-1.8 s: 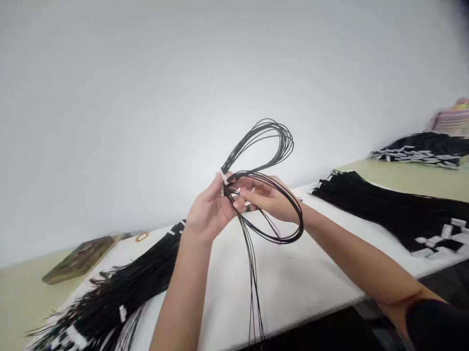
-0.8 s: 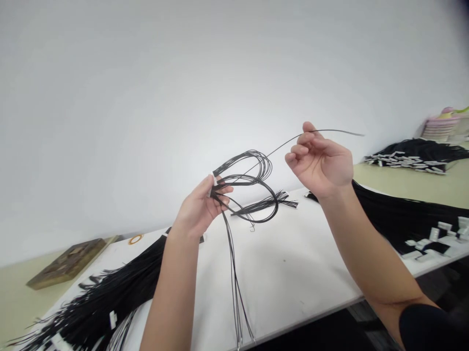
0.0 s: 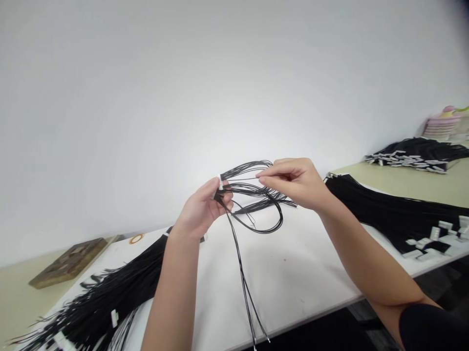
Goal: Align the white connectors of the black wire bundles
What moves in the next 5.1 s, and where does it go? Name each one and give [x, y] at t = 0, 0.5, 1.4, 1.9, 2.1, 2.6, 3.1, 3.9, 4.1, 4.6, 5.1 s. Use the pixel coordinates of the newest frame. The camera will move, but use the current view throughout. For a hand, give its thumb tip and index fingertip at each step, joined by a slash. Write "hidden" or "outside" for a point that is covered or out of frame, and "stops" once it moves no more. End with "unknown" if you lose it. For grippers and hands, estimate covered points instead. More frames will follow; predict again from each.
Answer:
looped black wire bundle with white connectors: [248, 190] [249, 192] [249, 193] [250, 195] [250, 195] [251, 200] [252, 201] [254, 204] stops
left hand: [221, 179]/[227, 185] [223, 180]/[228, 187] [226, 180]/[234, 189] [228, 181]/[235, 191] [229, 182]/[236, 192] [234, 183]/[239, 193] [231, 184]/[239, 193] [235, 187]/[241, 198] stops
right hand: [263, 180]/[259, 181] [261, 181]/[257, 184] [266, 181]/[263, 188] [264, 181]/[261, 189] [259, 185]/[256, 190] [256, 186]/[254, 193] [255, 186]/[253, 192] [250, 191]/[252, 197] stops

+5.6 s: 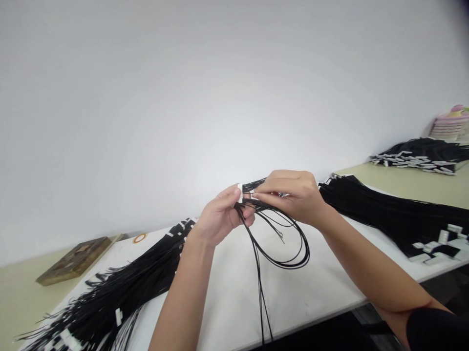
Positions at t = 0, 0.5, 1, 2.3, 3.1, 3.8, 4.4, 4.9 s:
looped black wire bundle with white connectors: [264, 208] [265, 207] [263, 204] [251, 176] [253, 177] [253, 175] [254, 184] [253, 185]
left hand: [243, 189]/[248, 199] [243, 189]/[248, 199] [241, 187]/[248, 196] [221, 176]/[230, 181] [226, 178]/[235, 182] [226, 178]/[234, 182] [227, 180]/[233, 184] [226, 180]/[232, 186]
right hand: [256, 193]/[258, 200] [258, 193]/[258, 200] [256, 191]/[255, 194] [255, 192]/[259, 199] [250, 203]/[253, 209] [251, 188]/[254, 191] [299, 138]/[292, 139] [305, 135]/[305, 136]

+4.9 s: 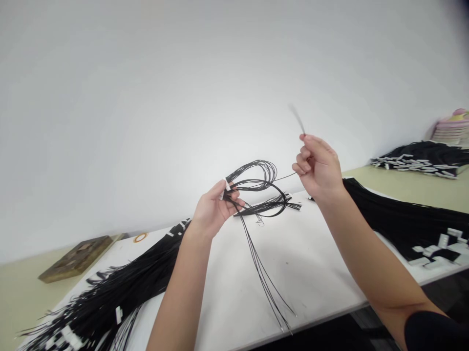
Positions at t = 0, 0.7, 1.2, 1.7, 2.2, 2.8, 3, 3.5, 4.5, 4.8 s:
looped black wire bundle with white connectors: [253, 186] [258, 189] [257, 187] [257, 187] [259, 188] [258, 189] [259, 191] [258, 199] [249, 178] [249, 173]
left hand: [227, 181]/[232, 187] [234, 182]/[239, 190] [233, 181]/[238, 189] [234, 180]/[239, 187] [235, 181]/[240, 189] [235, 181]/[240, 189] [237, 182]/[241, 190] [238, 184]/[244, 193] [219, 177]/[227, 181] [218, 178]/[228, 179]
right hand: [304, 138]/[304, 138] [270, 180]/[271, 185] [271, 186]/[272, 192] [266, 188]/[268, 198] [268, 180]/[272, 190] [269, 184]/[273, 193] [268, 183]/[272, 192] [257, 186]/[253, 188] [283, 155]/[281, 166] [251, 197]/[249, 197]

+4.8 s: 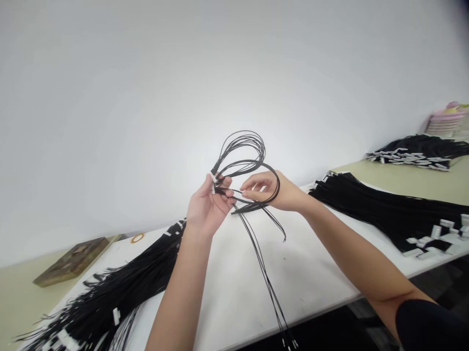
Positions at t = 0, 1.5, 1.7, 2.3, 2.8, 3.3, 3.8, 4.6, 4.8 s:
looped black wire bundle with white connectors: [242, 171] [250, 182] [251, 183] [253, 189] [253, 189] [252, 190] [251, 192] [256, 200] [254, 189]
left hand: [211, 176]/[221, 177] [222, 180]/[228, 184] [224, 181]/[229, 183] [228, 183]/[233, 188] [226, 181]/[234, 186] [228, 180]/[232, 187] [229, 180]/[235, 191] [239, 184]/[242, 194] [228, 179]/[235, 186]
right hand: [245, 195]/[243, 194] [304, 131]/[297, 130] [316, 121]/[297, 129] [260, 174]/[257, 178] [266, 173]/[263, 178] [271, 178]/[267, 185] [266, 177]/[264, 185] [251, 183]/[252, 189] [260, 170]/[257, 167]

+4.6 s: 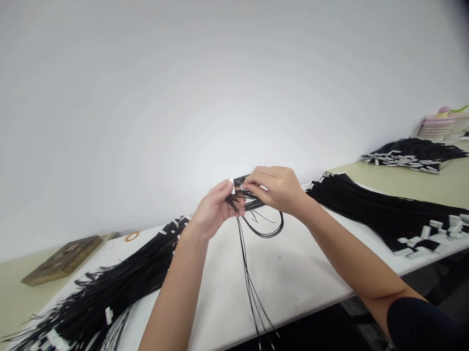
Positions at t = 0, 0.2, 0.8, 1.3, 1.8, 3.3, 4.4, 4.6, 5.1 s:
looped black wire bundle with white connectors: [253, 199] [251, 188] [241, 172] [247, 174] [247, 174] [245, 180] [249, 186] stops
left hand: [235, 183]/[239, 193] [225, 178]/[231, 185] [207, 173]/[220, 177] [214, 175]/[225, 179] [215, 175]/[225, 179] [215, 176]/[221, 182] [223, 178]/[228, 186] [224, 178]/[229, 188] [226, 179]/[231, 190]
right hand: [248, 183]/[249, 188] [257, 170]/[254, 167] [235, 201]/[237, 208] [231, 205]/[233, 204] [235, 202]/[236, 203] [326, 116]/[314, 118] [258, 177]/[260, 185] [258, 177]/[262, 187] [259, 178]/[264, 188]

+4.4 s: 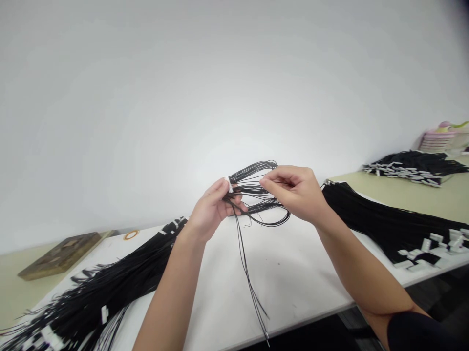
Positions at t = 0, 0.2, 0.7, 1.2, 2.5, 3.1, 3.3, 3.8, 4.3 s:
looped black wire bundle with white connectors: [255, 190] [255, 190] [257, 191] [259, 190] [257, 200] [251, 179] [245, 175] [244, 173] [249, 181]
left hand: [230, 181]/[234, 190] [231, 182]/[235, 192] [234, 183]/[237, 193] [236, 184]/[239, 194] [238, 186]/[243, 196] [218, 178]/[226, 181] [215, 178]/[224, 179] [214, 176]/[223, 179] [218, 178]/[229, 181]
right hand: [265, 182]/[266, 190] [264, 182]/[268, 192] [266, 184]/[269, 193] [267, 181]/[271, 192] [259, 187]/[256, 194] [263, 180]/[263, 183] [254, 179]/[262, 174] [239, 193]/[240, 196] [242, 195]/[242, 197]

